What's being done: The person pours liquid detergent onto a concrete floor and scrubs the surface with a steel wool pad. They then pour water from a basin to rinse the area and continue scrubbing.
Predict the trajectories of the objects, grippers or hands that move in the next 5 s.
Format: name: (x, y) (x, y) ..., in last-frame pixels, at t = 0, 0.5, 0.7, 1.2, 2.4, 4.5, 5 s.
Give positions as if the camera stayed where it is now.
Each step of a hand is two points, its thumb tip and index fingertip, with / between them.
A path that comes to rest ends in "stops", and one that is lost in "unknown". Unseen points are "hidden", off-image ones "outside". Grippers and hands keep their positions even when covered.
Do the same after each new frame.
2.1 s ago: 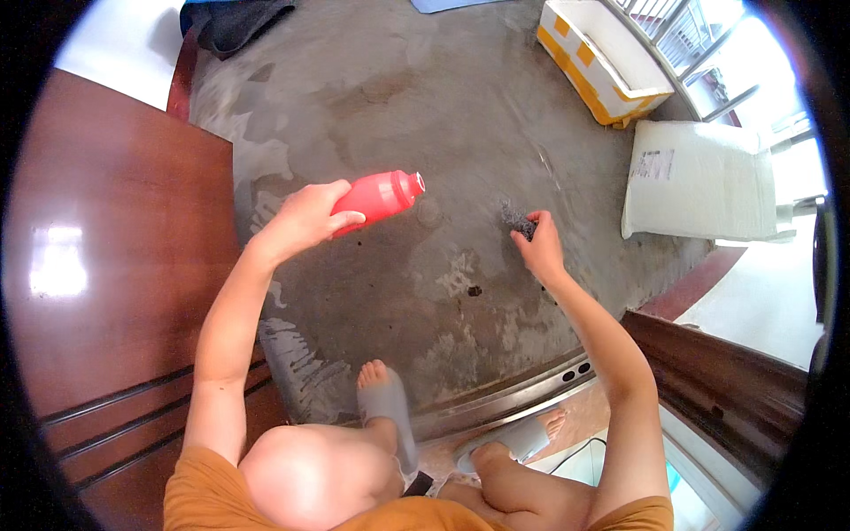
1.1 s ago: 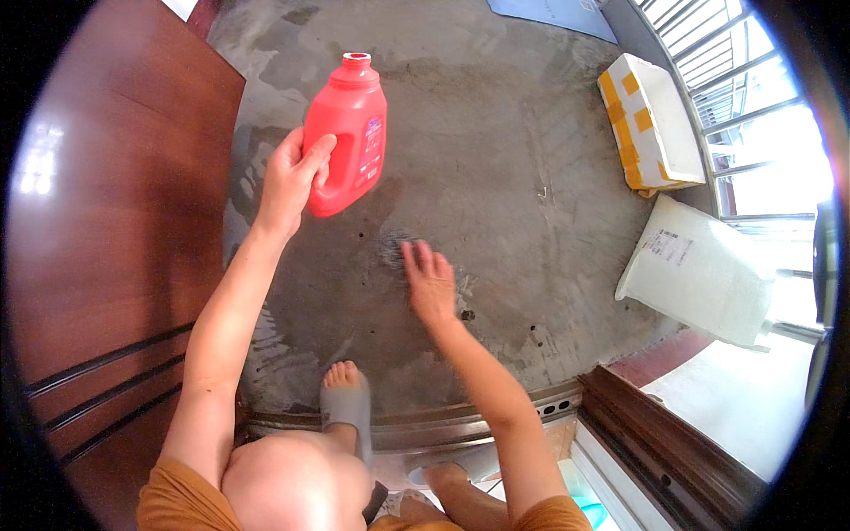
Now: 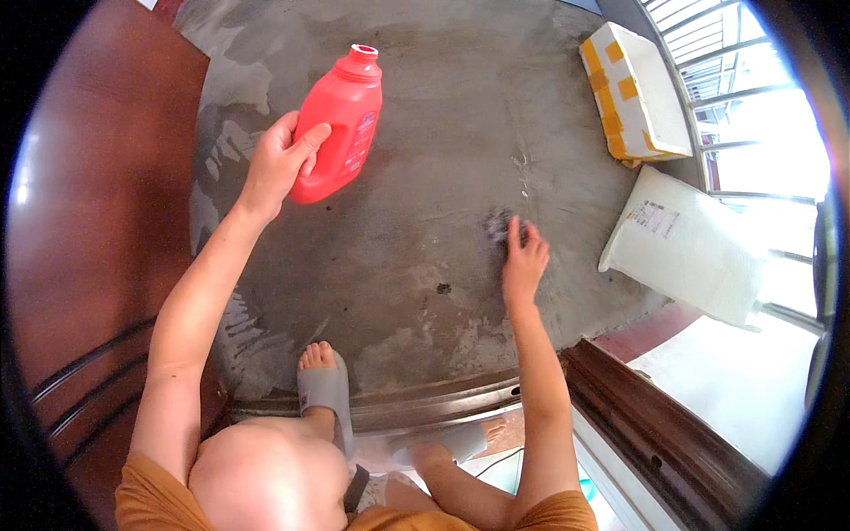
red detergent bottle: (337, 127) (391, 118) (387, 118) (322, 101) (213, 125) (336, 121) (356, 155)
steel wool pad: (505, 228) (418, 215) (399, 289) (505, 161) (345, 225) (389, 204) (567, 255)
left hand: (327, 124)/(322, 135) (376, 109)/(374, 118) (371, 110)/(368, 122) (297, 92)/(296, 110) (195, 117)/(200, 135) (312, 111)/(308, 128) (331, 157)/(330, 172)
right hand: (518, 249)/(516, 219) (419, 230)/(417, 199) (422, 306)/(412, 279) (508, 173)/(523, 153) (353, 230)/(352, 205) (403, 216)/(406, 196) (562, 270)/(581, 254)

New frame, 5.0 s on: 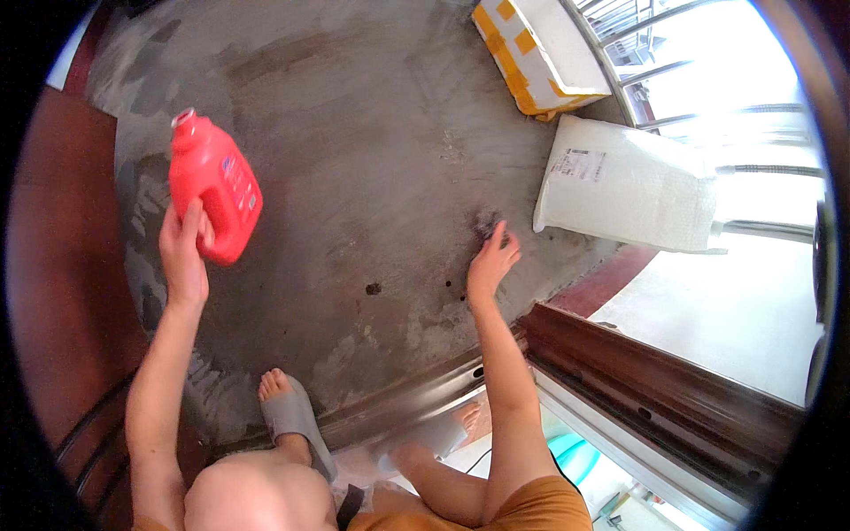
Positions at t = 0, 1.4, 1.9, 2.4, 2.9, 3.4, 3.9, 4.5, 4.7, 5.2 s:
red detergent bottle: (215, 189) (189, 212) (203, 228) (227, 219) (201, 223) (210, 220) (224, 195) (184, 206) (187, 197) (182, 202)
steel wool pad: (489, 227) (414, 318) (492, 310) (401, 369) (439, 328) (512, 258) (361, 246) (476, 262) stops
white padded mailer bag: (628, 183) (628, 183) (628, 183) (628, 183) (628, 183) (628, 183) (628, 183) (628, 183) (602, 210) (726, 129)
left hand: (192, 198)/(196, 212) (168, 222)/(177, 232) (185, 234)/(191, 243) (204, 226)/(209, 236) (182, 230)/(187, 241) (187, 224)/(194, 237) (203, 204)/(209, 215) (166, 213)/(173, 226) (167, 205)/(174, 216) (162, 210)/(171, 222)
right hand: (488, 244)/(503, 221) (402, 318)/(404, 307) (489, 310)/(492, 303) (400, 372)/(397, 364) (444, 329)/(439, 317) (523, 255)/(529, 259) (366, 250)/(368, 226) (533, 226)/(527, 225) (588, 235)/(572, 235) (731, 181)/(710, 159)

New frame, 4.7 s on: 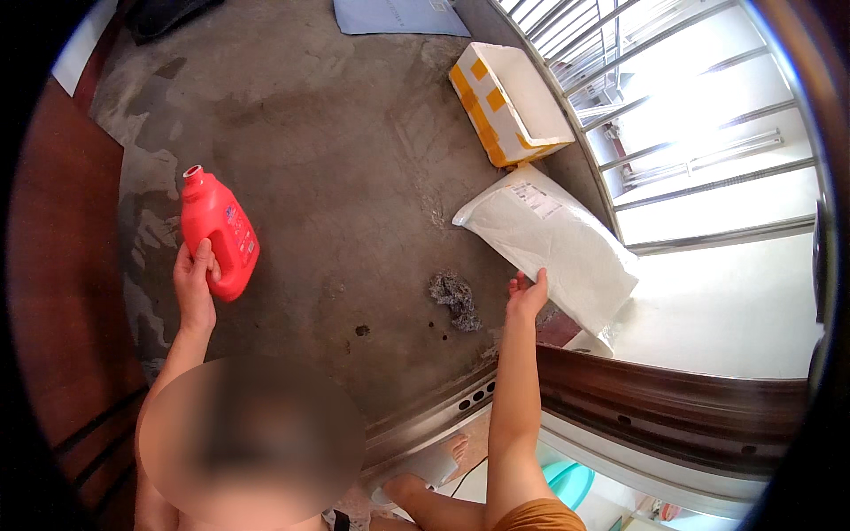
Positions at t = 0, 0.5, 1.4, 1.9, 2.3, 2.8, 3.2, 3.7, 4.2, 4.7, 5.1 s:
red detergent bottle: (219, 235) (215, 239) (198, 243) (220, 236) (231, 232) (242, 229) (252, 231) (297, 224) (296, 240) (308, 220) (305, 235)
steel wool pad: (454, 300) (454, 300) (454, 300) (454, 300) (454, 300) (454, 300) (457, 296) (427, 280) (559, 262) (498, 293) (495, 318)
white padded mailer bag: (555, 246) (623, 170) (612, 68) (601, 38) (593, 66) (586, 87) (589, 133) stops
left hand: (202, 239)/(206, 250) (197, 244)/(203, 254) (186, 248)/(190, 256) (205, 241)/(209, 248) (215, 239)/(219, 244) (224, 234)/(229, 239) (235, 238)/(237, 244) (280, 228)/(282, 233) (280, 246)/(281, 250) (294, 225)/(295, 229) (287, 239)/(290, 242)
right hand: (547, 268)/(534, 270) (637, 206)/(623, 193) (596, 94)/(591, 97) (613, 97)/(616, 101) (612, 128)/(609, 134) (585, 149)/(588, 141) (439, 312)/(445, 286) (450, 305)/(442, 280) (555, 266)/(561, 256) (489, 306)/(501, 286) (479, 324)/(500, 307)

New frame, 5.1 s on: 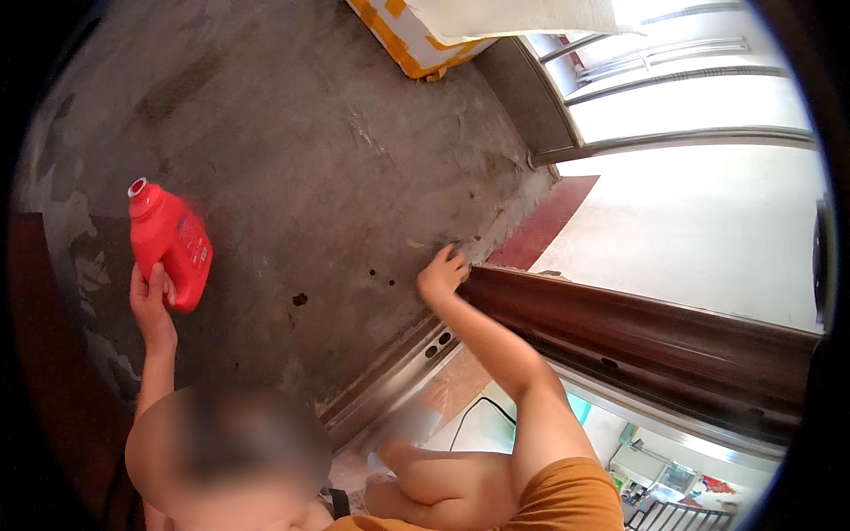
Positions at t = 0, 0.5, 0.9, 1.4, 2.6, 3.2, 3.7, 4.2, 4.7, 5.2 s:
red detergent bottle: (171, 246) (121, 275) (137, 241) (142, 266) (106, 297) (80, 347) (97, 353) (101, 334) (109, 409) (142, 469)
steel wool pad: (453, 255) (392, 250) (259, 181) (531, 167) (480, 168) (222, 345) (468, 230) (251, 275) (205, 222) (210, 206)
left hand: (153, 260)/(160, 261) (114, 288)/(121, 289) (122, 260)/(129, 261) (126, 288)/(133, 290) (102, 312)/(109, 312) (87, 339)/(95, 341) (94, 354)/(102, 355) (108, 323)/(115, 326) (121, 408)/(126, 406) (159, 485)/(160, 477)
right hand: (429, 271)/(451, 245) (386, 272)/(385, 250) (260, 199)/(250, 182) (521, 170)/(528, 164) (473, 178)/(483, 159) (227, 369)/(201, 355) (460, 257)/(463, 227) (258, 295)/(233, 279) (207, 241)/(193, 222) (214, 222)/(199, 204)

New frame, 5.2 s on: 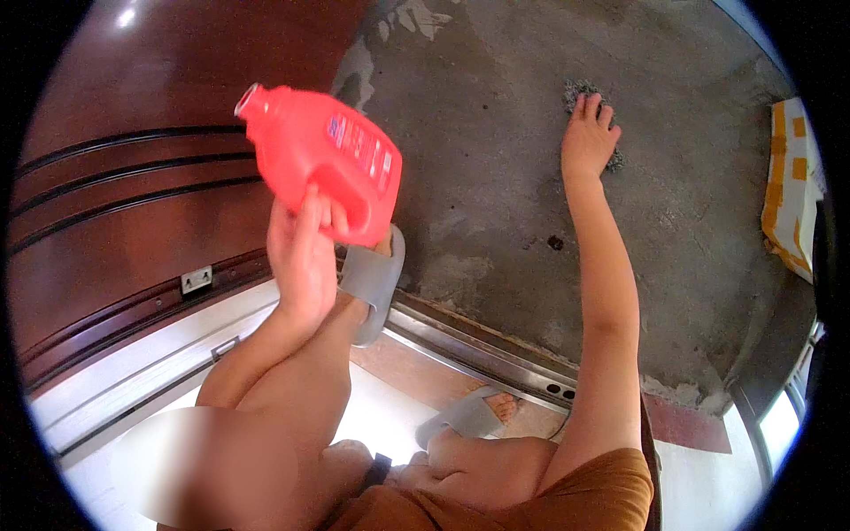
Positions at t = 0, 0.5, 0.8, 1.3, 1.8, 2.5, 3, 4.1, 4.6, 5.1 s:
red detergent bottle: (327, 165) (269, 214) (252, 230) (233, 302) (239, 311) (247, 287) stops
steel wool pad: (586, 106) (578, 118) (610, 103) (508, 117) (305, 252) (361, 259) (434, 331) (440, 332) (424, 236) (469, 255)
left hand: (310, 194)/(321, 190) (250, 274)/(255, 264) (252, 282)/(251, 272) (242, 319)/(236, 310) (251, 337)/(245, 331) (323, 377)/(324, 377) (307, 387)/(309, 385) (326, 381)/(328, 377) (337, 384)/(340, 383) (344, 381)/(348, 381)
right hand: (583, 120)/(587, 96) (574, 132)/(581, 107) (610, 115)/(614, 94) (517, 140)/(507, 109) (313, 262)/(300, 251) (370, 275)/(354, 257) (441, 349)/(420, 330) (451, 350)/(433, 331) (435, 257)/(426, 236) (474, 280)/(472, 254)

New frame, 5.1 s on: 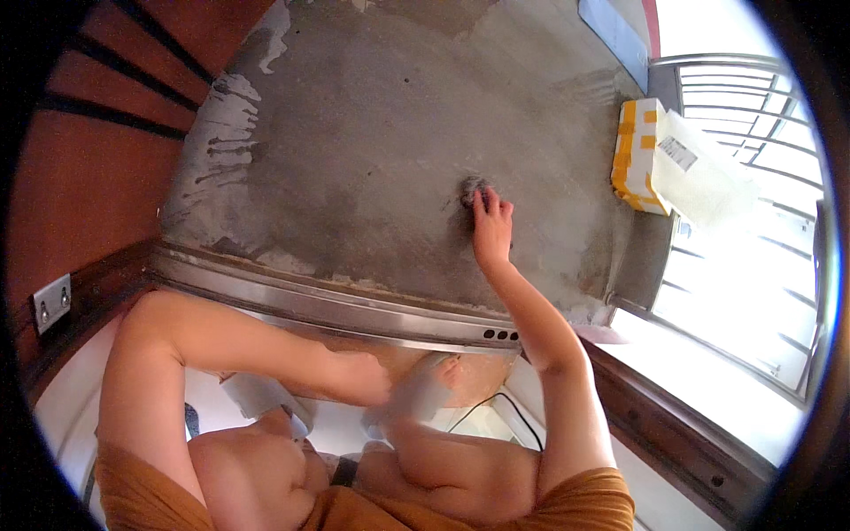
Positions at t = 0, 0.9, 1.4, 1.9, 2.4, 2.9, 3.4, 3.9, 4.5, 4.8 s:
steel wool pad: (475, 195) (465, 205) (449, 211) (456, 201) (453, 191) (456, 191) (453, 206) (465, 208) (458, 177) (461, 193)
left hand: (359, 394)/(365, 392) (344, 386)/(351, 380) (352, 371)/(352, 368) (385, 354)/(384, 351) (385, 352)/(382, 349) (387, 361)/(387, 357) (371, 358)/(370, 354) (382, 352)/(382, 347) stops
right hand: (483, 219)/(480, 193) (470, 220)/(464, 198) (452, 231)/(455, 207) (459, 213)/(458, 201) (462, 195)/(459, 185) (467, 192)/(464, 182) (464, 202)/(465, 194) (475, 200)/(478, 196) (469, 171)/(470, 167) (474, 188)/(473, 184)

